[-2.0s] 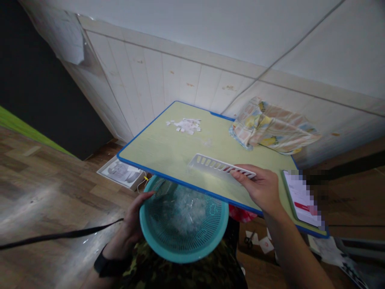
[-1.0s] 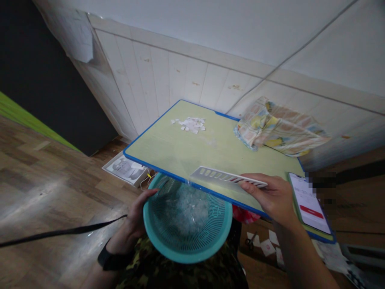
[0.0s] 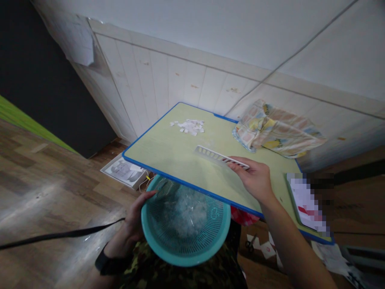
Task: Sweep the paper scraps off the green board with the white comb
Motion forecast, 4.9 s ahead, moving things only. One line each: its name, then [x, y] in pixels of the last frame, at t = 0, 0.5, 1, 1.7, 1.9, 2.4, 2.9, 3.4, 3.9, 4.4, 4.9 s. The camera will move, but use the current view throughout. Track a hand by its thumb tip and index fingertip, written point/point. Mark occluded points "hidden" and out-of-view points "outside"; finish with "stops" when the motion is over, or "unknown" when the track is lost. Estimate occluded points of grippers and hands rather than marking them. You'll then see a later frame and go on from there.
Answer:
white slotted plastic comb: [220, 159] [222, 172] [223, 186] [229, 185] [238, 174] [233, 153] [221, 148] [231, 167] [235, 177] [220, 172] [227, 180]
right hand: [230, 164]/[227, 159] [233, 177]/[230, 173] [237, 190]/[232, 187] [242, 190]/[238, 186] [250, 181]/[246, 176] [243, 158]/[242, 153] [230, 153]/[228, 149] [244, 172]/[241, 168] [247, 184]/[244, 180] [232, 177]/[228, 173] [240, 186]/[236, 181]

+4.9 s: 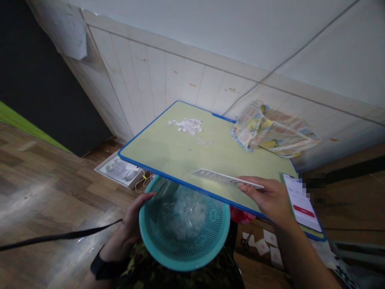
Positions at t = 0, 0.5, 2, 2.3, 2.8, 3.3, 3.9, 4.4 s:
white slotted plastic comb: [226, 180] [226, 192] [216, 175] [216, 180] [223, 180] [222, 188] [204, 211] [235, 237]
right hand: [239, 185]/[234, 181] [242, 195]/[238, 190] [227, 180]/[224, 177] [228, 184]/[224, 181] [236, 185]/[232, 182] [234, 193]/[228, 190] [231, 228]/[210, 221] [264, 266]/[243, 250]

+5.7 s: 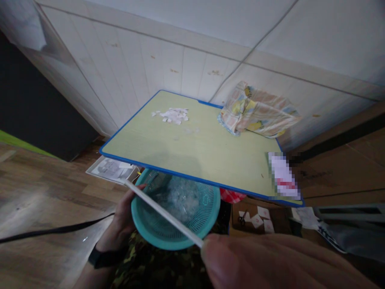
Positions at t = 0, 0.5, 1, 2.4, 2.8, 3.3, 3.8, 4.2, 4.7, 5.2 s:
white slotted plastic comb: hidden hidden [228, 135] [208, 124] [202, 129] [210, 127] [207, 128] [201, 130] [202, 135] [203, 138]

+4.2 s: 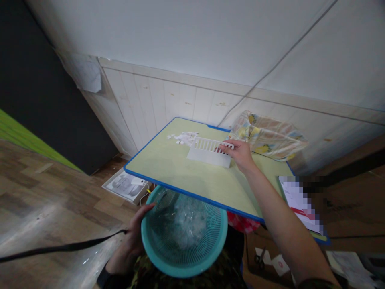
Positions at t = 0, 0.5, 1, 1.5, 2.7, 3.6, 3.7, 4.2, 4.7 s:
white slotted plastic comb: [210, 152] [210, 157] [211, 160] [216, 173] [208, 166] [205, 176] [205, 176] [224, 151] [215, 153]
left hand: [156, 207]/[159, 210] [157, 207]/[158, 208] [156, 204]/[159, 206] [156, 203]/[161, 199] [154, 201]/[160, 199] [152, 202]/[156, 204] [152, 201]/[155, 204] [154, 202]/[157, 204] [157, 202]/[159, 202]
right hand: [219, 147]/[220, 145] [220, 150]/[220, 148] [220, 154]/[221, 152] [227, 166]/[228, 163] [217, 158]/[219, 156] [214, 168]/[215, 164] [215, 169]/[216, 165] [233, 149]/[236, 145] [222, 150]/[224, 148]

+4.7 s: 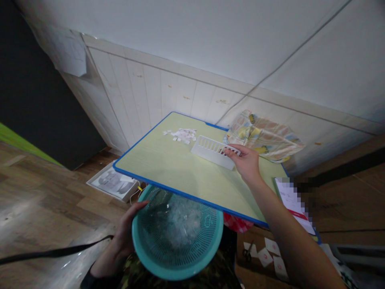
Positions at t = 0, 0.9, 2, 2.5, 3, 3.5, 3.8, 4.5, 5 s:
white slotted plastic comb: [215, 153] [218, 168] [217, 190] [219, 158] [206, 171] [208, 186] [209, 188] [225, 152] [224, 154]
right hand: [224, 150]/[225, 147] [230, 168]/[231, 164] [232, 188]/[231, 186] [229, 160]/[230, 156] [217, 170]/[217, 168] [222, 184]/[220, 182] [223, 187]/[222, 185] [234, 149]/[236, 147] [232, 151]/[234, 148]

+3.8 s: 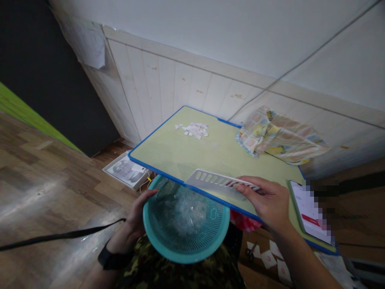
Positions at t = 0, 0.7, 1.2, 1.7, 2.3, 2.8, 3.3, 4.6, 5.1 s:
white slotted plastic comb: [221, 184] [238, 149] [237, 151] [228, 149] [225, 148] [226, 149] [227, 159] [225, 174] [222, 176]
right hand: [236, 184]/[234, 182] [249, 147]/[250, 144] [247, 148]/[248, 146] [240, 148]/[241, 146] [236, 146]/[236, 143] [236, 147]/[237, 144] [239, 159]/[239, 156] [238, 174]/[238, 172] [235, 178]/[234, 176]

